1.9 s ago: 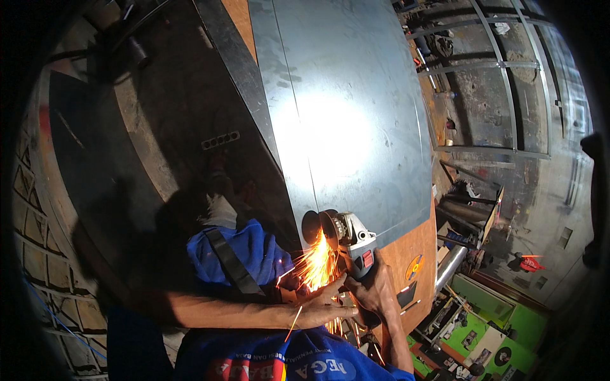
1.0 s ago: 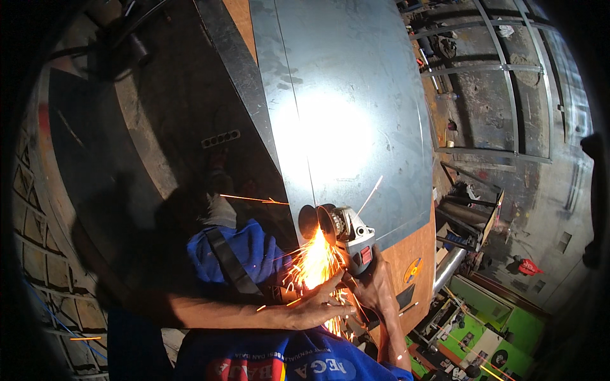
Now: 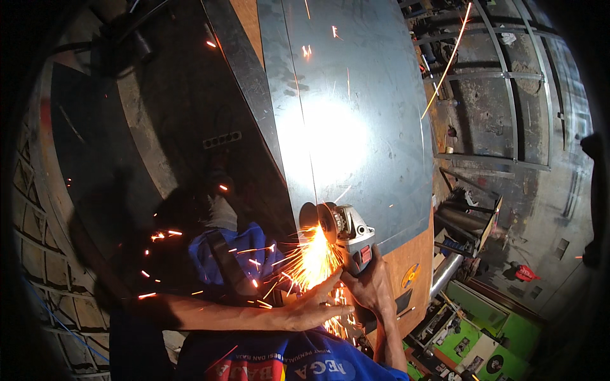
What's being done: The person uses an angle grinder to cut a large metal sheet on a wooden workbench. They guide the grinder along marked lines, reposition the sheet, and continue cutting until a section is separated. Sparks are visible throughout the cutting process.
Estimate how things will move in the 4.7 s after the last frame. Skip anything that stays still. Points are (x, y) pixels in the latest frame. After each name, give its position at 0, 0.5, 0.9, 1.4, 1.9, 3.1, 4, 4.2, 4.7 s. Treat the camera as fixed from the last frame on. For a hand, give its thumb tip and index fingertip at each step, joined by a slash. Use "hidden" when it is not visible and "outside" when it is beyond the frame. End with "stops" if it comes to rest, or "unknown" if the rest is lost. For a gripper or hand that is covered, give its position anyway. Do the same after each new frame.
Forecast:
angle grinder: (354, 239) (352, 237) (351, 235) (348, 230) (348, 226) (348, 208) (349, 194) (349, 191) (348, 184)
left hand: (354, 309)/(340, 269) (351, 306)/(342, 272) (352, 306)/(346, 266) (345, 302)/(329, 264) (345, 298)/(329, 257) (347, 283)/(334, 241) (346, 270)/(331, 231) (346, 268)/(332, 226) (347, 259)/(332, 218)
right hand: (343, 272)/(359, 251) (340, 269)/(358, 245) (340, 267)/(361, 243) (339, 263)/(358, 242) (338, 261)/(360, 237) (337, 244)/(360, 220) (336, 229)/(360, 208) (337, 229)/(359, 207) (337, 217)/(359, 197)

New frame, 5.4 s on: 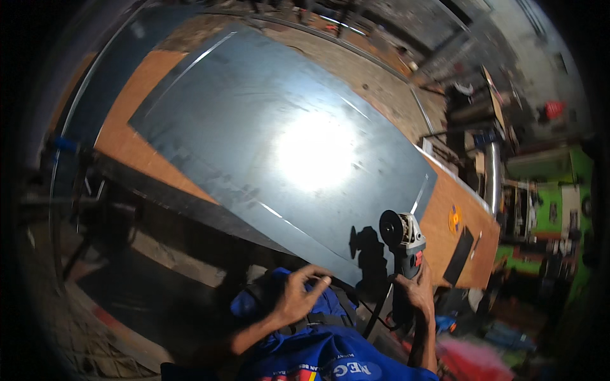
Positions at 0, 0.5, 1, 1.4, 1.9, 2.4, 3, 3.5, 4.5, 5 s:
angle grinder: (408, 250) (396, 322) (382, 320) (378, 318) (378, 316) (380, 316) (383, 312) (385, 311) stops
large blue-grey metal sheet: (281, 145) (302, 157) (304, 162) (305, 168) (306, 169) (306, 169) (304, 161) stops
left hand: (328, 281)/(329, 275) (329, 283)/(337, 275) (335, 280)/(342, 279) (335, 283)/(343, 280) (339, 285)/(343, 280) stops
right hand: (394, 279)/(405, 255) (374, 334)/(391, 323) (367, 332)/(380, 322) (367, 332)/(378, 315) (369, 331)/(379, 315) (369, 330)/(380, 315) (373, 328)/(384, 318) (375, 326)/(384, 318) (375, 326)/(386, 315) (376, 324)/(384, 312)

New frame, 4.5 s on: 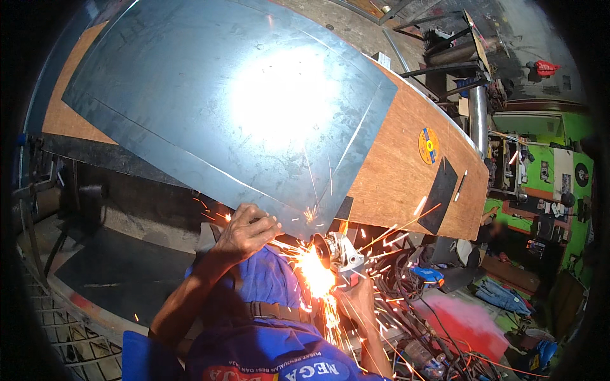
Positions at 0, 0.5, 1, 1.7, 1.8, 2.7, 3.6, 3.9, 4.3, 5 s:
angle grinder: (347, 263) (347, 260) (348, 257) (349, 254) (349, 254) (350, 251) (349, 248) (349, 246) (349, 245) (356, 249)
right hand: (332, 284)/(347, 270) (332, 282)/(345, 267) (333, 281)/(347, 263) (332, 282)/(346, 264) (333, 281)/(347, 263) (333, 276)/(347, 260) (334, 275)/(347, 256) (333, 272)/(347, 253) (333, 270)/(347, 251) (339, 274)/(353, 258)

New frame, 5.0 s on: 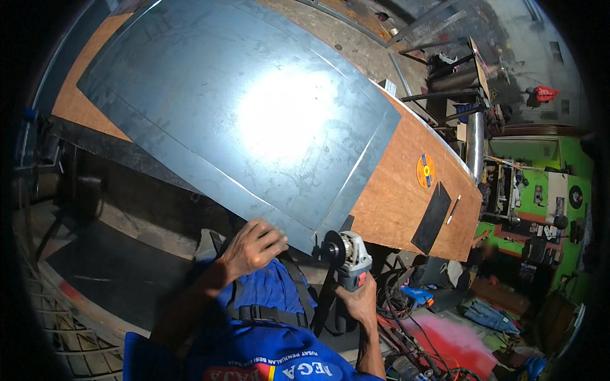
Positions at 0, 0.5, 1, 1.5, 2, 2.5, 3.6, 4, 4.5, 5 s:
angle grinder: (353, 264) (354, 277) (348, 280) (348, 280) (350, 276) (351, 273) (352, 268) (352, 266) stops
large blue-grey metal sheet: (238, 107) (252, 113) (254, 117) (252, 117) (247, 115) (246, 114) (244, 111) stops
left hand: (280, 249)/(281, 243) (272, 228)/(271, 246) (275, 227)/(275, 244) (276, 226)/(273, 246) (278, 226)/(277, 246) (279, 227)/(278, 245) stops
right hand: (335, 287)/(349, 272) (339, 301)/(353, 282) (338, 301)/(352, 279) (337, 301)/(352, 277) (340, 298)/(352, 279) (340, 295)/(352, 278) (341, 289)/(352, 273) stops

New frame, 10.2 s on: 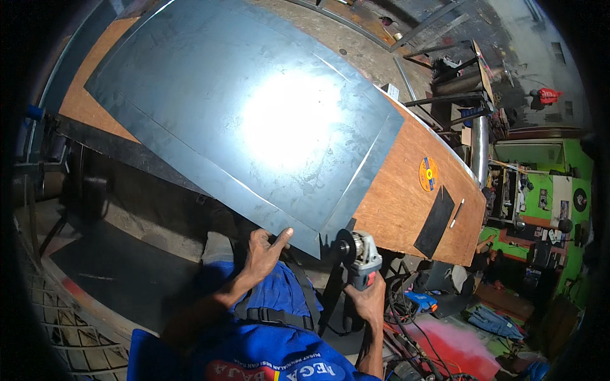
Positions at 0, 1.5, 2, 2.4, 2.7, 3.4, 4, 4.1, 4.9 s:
angle grinder: (363, 262) (372, 269) (367, 280) (341, 289) (328, 295) (316, 299) (313, 298) (314, 298) (317, 295)
large blue-grey metal sheet: (246, 110) (166, 137) (225, 118) (275, 122) (275, 122) (277, 136) (273, 136) (272, 136) (267, 136)
left hand: (289, 229)/(284, 241) (90, 200)/(97, 203) (112, 128)/(111, 143) (187, 60)/(174, 73) (197, 61)/(181, 69) (283, 173)/(283, 131) unknown
right hand: (345, 285)/(360, 271) (351, 282)/(366, 277) (344, 293)/(360, 292) (320, 305)/(336, 299) (310, 311)/(327, 295) (303, 312)/(316, 295) stops

